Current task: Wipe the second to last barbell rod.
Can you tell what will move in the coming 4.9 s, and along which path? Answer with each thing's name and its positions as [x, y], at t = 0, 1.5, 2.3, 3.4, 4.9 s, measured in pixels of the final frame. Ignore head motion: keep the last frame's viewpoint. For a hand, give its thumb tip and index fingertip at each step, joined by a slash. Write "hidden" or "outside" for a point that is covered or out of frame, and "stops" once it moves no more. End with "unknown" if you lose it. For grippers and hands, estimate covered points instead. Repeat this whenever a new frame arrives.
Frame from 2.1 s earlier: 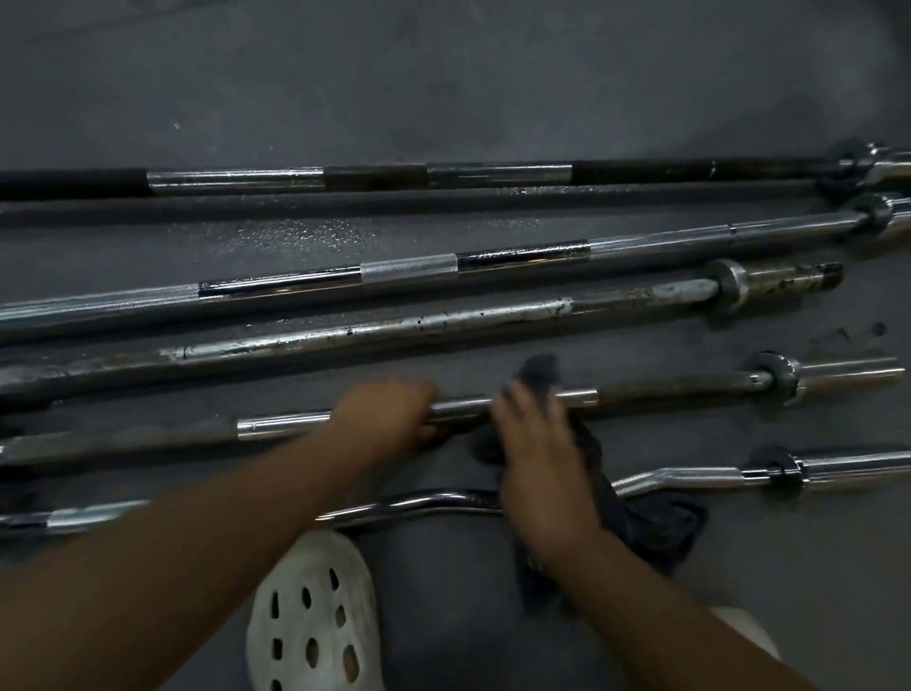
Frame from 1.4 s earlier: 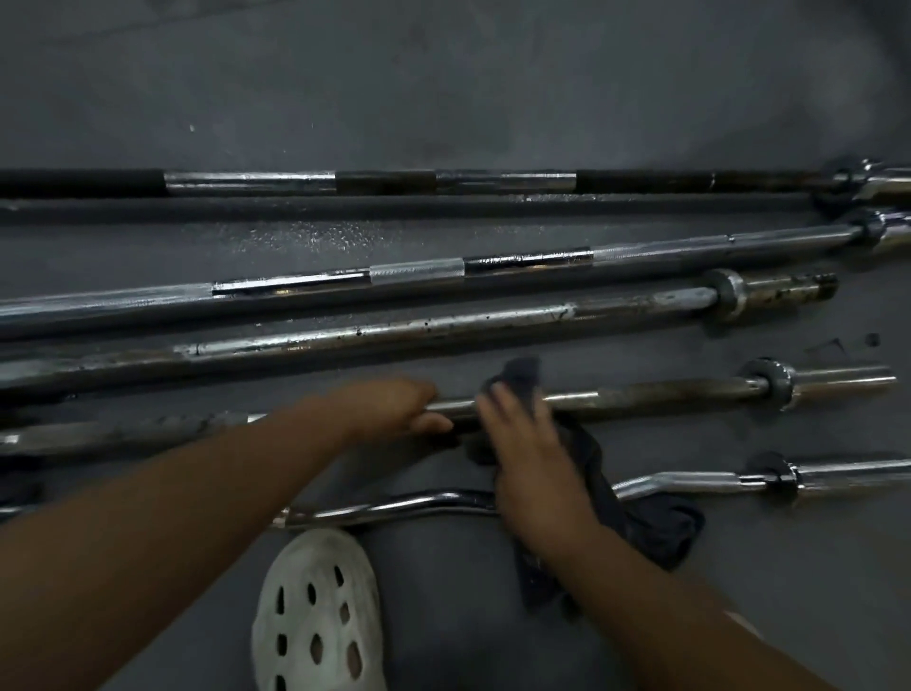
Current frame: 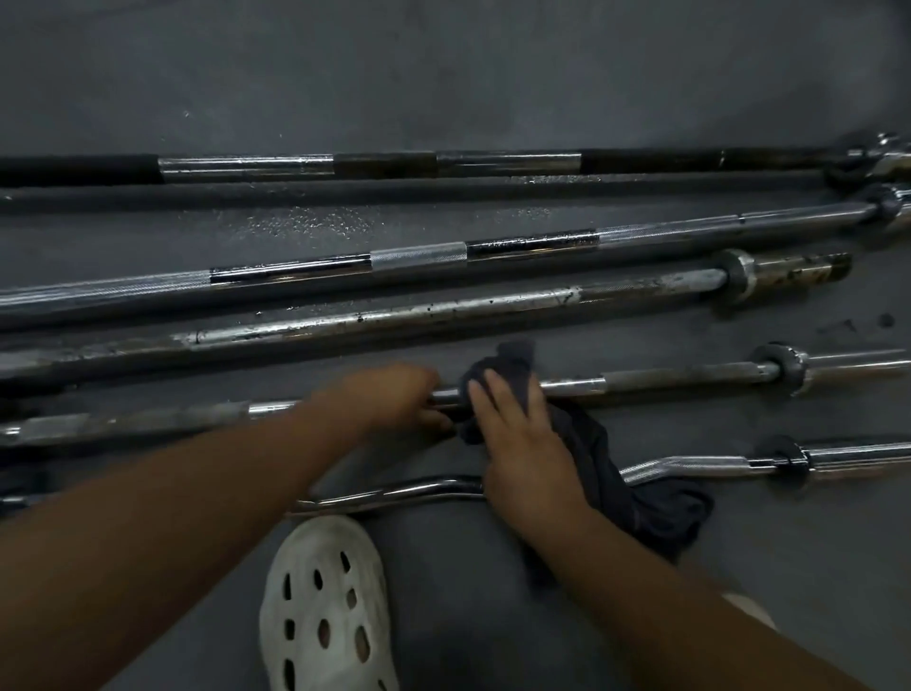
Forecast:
dark gray towel: [595, 470] [592, 472] [591, 462] [582, 459] [534, 469]
left hand: [443, 424]/[428, 399] [442, 428]/[419, 409] [431, 436]/[425, 417] [442, 424]/[416, 407] [439, 419]/[411, 388]
right hand: [496, 457]/[476, 378] [497, 457]/[470, 384] [492, 459]/[462, 381] [464, 472]/[446, 389] [535, 450]/[523, 366]

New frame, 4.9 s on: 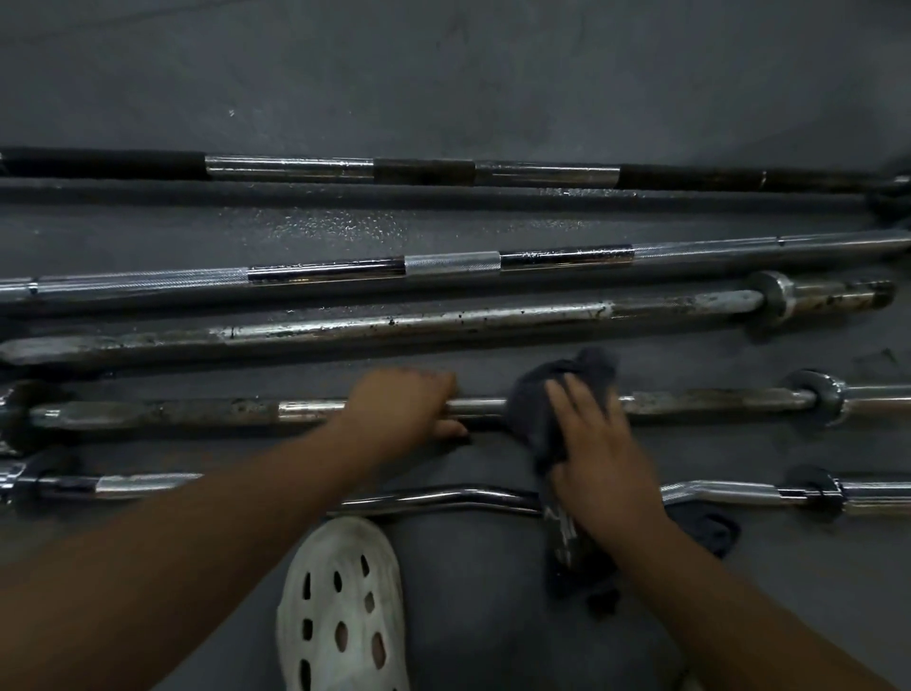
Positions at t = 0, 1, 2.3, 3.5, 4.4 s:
dark gray towel: [558, 484] [552, 505] [455, 527] [446, 488] [526, 485]
short straight steel barbell: [458, 407] [461, 411] [432, 447] [475, 412] [501, 411]
left hand: [464, 428]/[437, 395] [410, 431]/[410, 405] [192, 469]/[230, 401] [285, 443]/[278, 417] [285, 427]/[283, 401]
right hand: [559, 465]/[552, 379] [544, 461]/[520, 443] [482, 492]/[455, 391] [314, 468]/[286, 398] [424, 457]/[433, 379]

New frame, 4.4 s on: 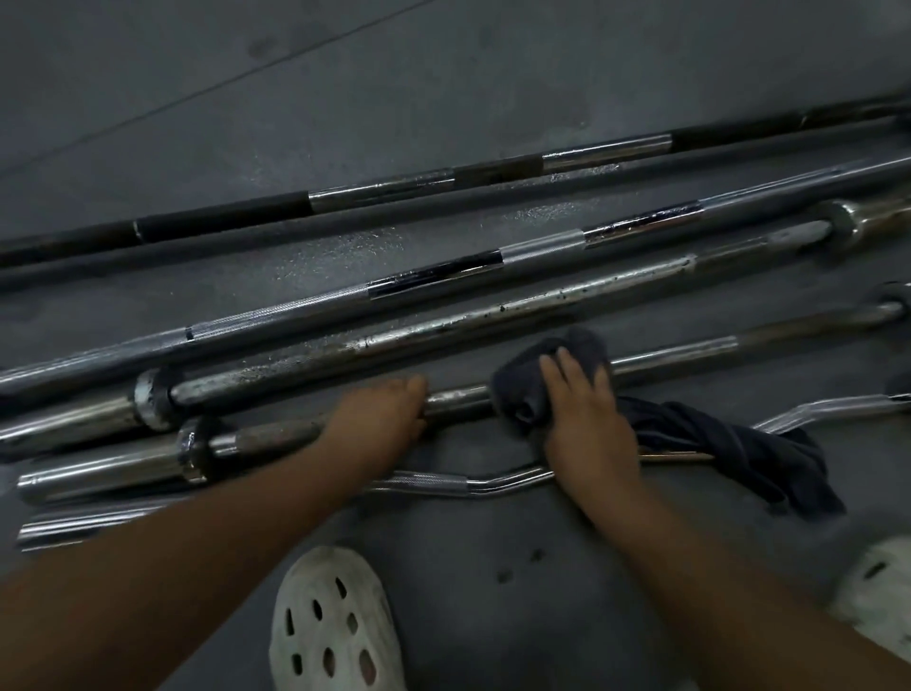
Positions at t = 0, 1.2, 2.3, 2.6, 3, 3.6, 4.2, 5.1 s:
dark gray towel: [662, 427] [636, 428] [653, 423] [644, 425] [650, 429] [648, 426] [613, 428] [615, 430]
short straight steel barbell: [619, 368] [606, 373] [608, 369] [601, 367] [610, 370] [611, 363] [604, 372] [599, 367]
left hand: [421, 421]/[413, 397] [431, 436]/[408, 420] [422, 423]/[404, 402] [433, 430]/[410, 415] [436, 433]/[414, 403] [432, 406]/[404, 395] [430, 414]/[403, 420] [427, 413]/[412, 395]
right hand: [554, 424]/[547, 352] [510, 446]/[470, 381] [551, 439]/[526, 370] [536, 444]/[506, 374] [542, 433]/[532, 360] [544, 425]/[527, 354] [508, 452]/[466, 386] [499, 449]/[461, 385]

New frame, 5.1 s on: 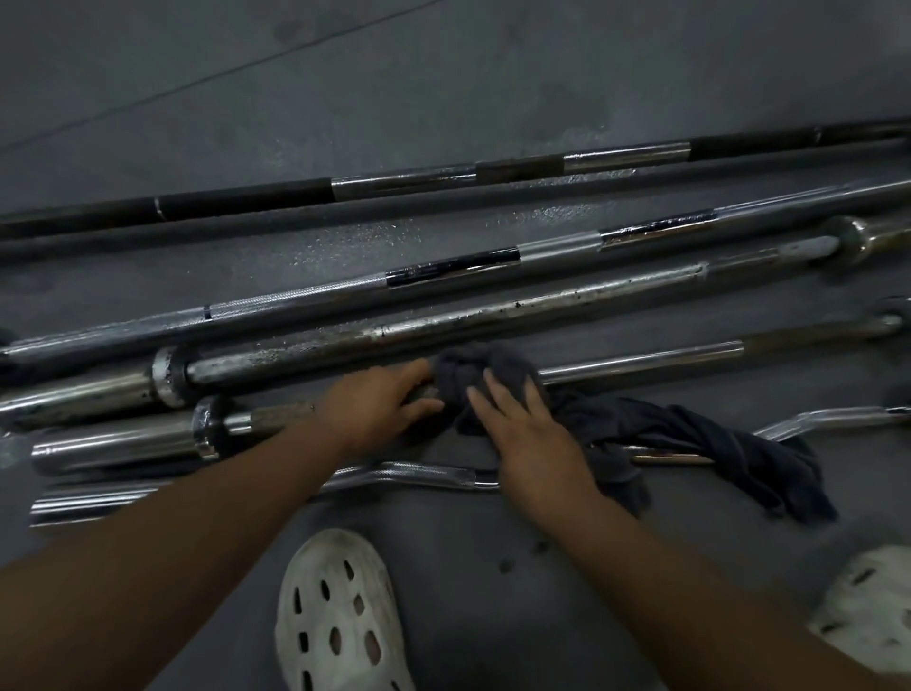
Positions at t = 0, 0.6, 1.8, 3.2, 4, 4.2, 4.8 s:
dark gray towel: [626, 427] [633, 427] [688, 640] [476, 458] [470, 455] [490, 478] [453, 444]
short straight steel barbell: [612, 366] [614, 370] [640, 572] [577, 363] [573, 365] [575, 361] [563, 360]
left hand: [440, 403]/[426, 385] [435, 414]/[420, 393] [210, 601]/[229, 468] [342, 427]/[339, 405] [352, 420]/[331, 401] [341, 423]/[338, 400] [345, 420]/[328, 401]
right hand: [510, 442]/[475, 377] [513, 435]/[493, 369] [508, 562]/[480, 512] [501, 423]/[496, 373] [489, 410]/[498, 356] [364, 460]/[356, 404] [474, 404]/[482, 370]

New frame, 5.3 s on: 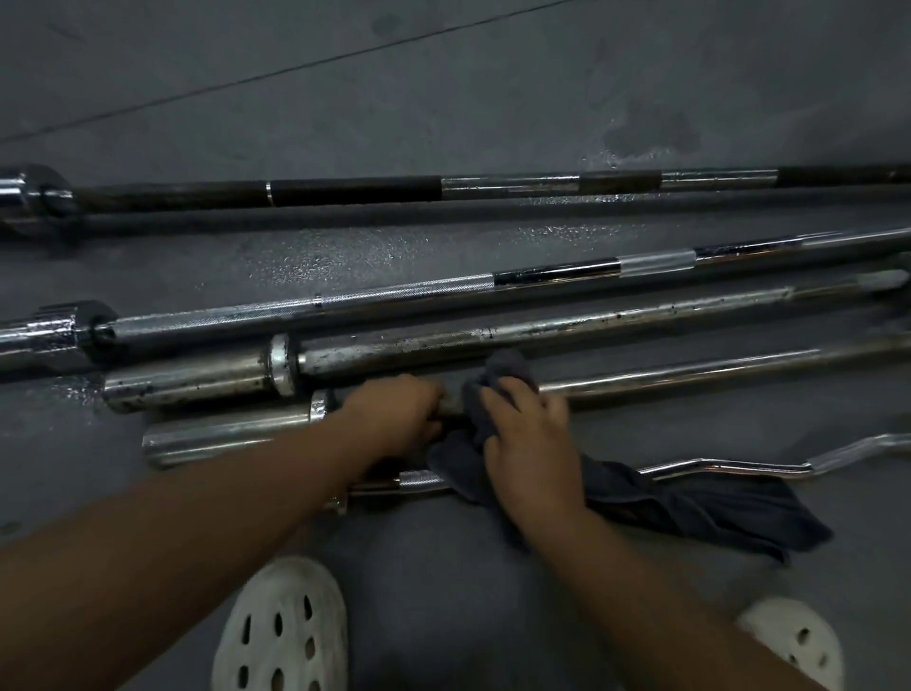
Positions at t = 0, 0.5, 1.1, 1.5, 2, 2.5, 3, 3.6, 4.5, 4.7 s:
dark gray towel: [615, 487] [539, 487] [622, 493] [591, 491] [576, 488] [545, 482] [537, 481] [543, 482] [548, 503] [563, 518]
short straight steel barbell: [686, 372] [687, 370] [691, 369] [677, 372] [674, 372] [657, 377] [656, 380] [646, 377] [673, 395] [673, 395]
chrome EZ curl bar: [705, 464] [705, 464] [705, 464] [705, 464] [705, 464] [705, 464] [705, 464] [705, 464] [690, 485] [692, 489]
left hand: [438, 426]/[430, 403] [435, 423]/[431, 400] [344, 473]/[359, 409] [334, 464]/[333, 394] [330, 457]/[349, 392] [321, 452]/[329, 363] [324, 452]/[334, 374] [320, 452]/[311, 416] [281, 577]/[281, 520] [300, 573]/[289, 520]
right hand: [499, 444]/[482, 402] [522, 439]/[505, 393] [501, 446]/[494, 404] [453, 449]/[440, 398] [408, 456]/[378, 401] [401, 441]/[376, 388] [377, 460]/[359, 405] [407, 436]/[400, 380] [427, 470]/[391, 427] [436, 480]/[405, 433]

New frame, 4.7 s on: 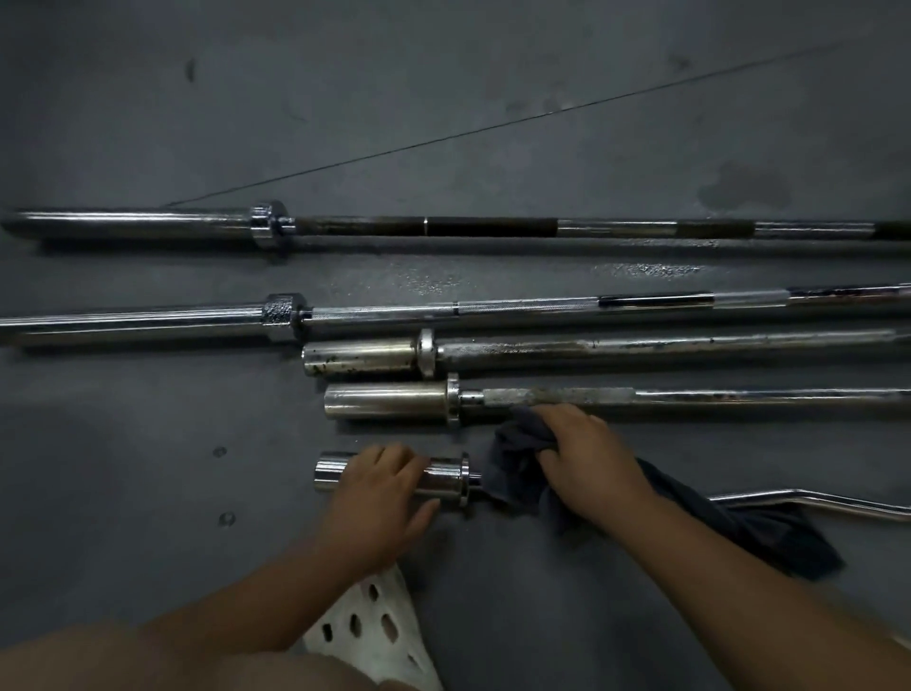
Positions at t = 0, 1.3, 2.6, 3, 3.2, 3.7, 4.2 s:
dark gray towel: [662, 492] [618, 467] [605, 457] [613, 474] [606, 459] [555, 467] [562, 500]
short straight steel barbell: [772, 396] [745, 388] [741, 384] [742, 390] [743, 380] [741, 385] [739, 387]
chrome EZ curl bar: [786, 496] [753, 472] stops
left hand: [436, 507]/[424, 469] [426, 432]/[405, 400] [431, 418]/[423, 397] [429, 445]/[423, 396] [431, 420]/[427, 383] [433, 438]/[419, 397] [433, 440]/[415, 408]
right hand: [549, 449]/[523, 410] [504, 468]/[469, 434] [487, 402]/[496, 355] [501, 451]/[486, 405] [521, 446]/[497, 393] [559, 430]/[541, 406] [523, 459]/[475, 406]

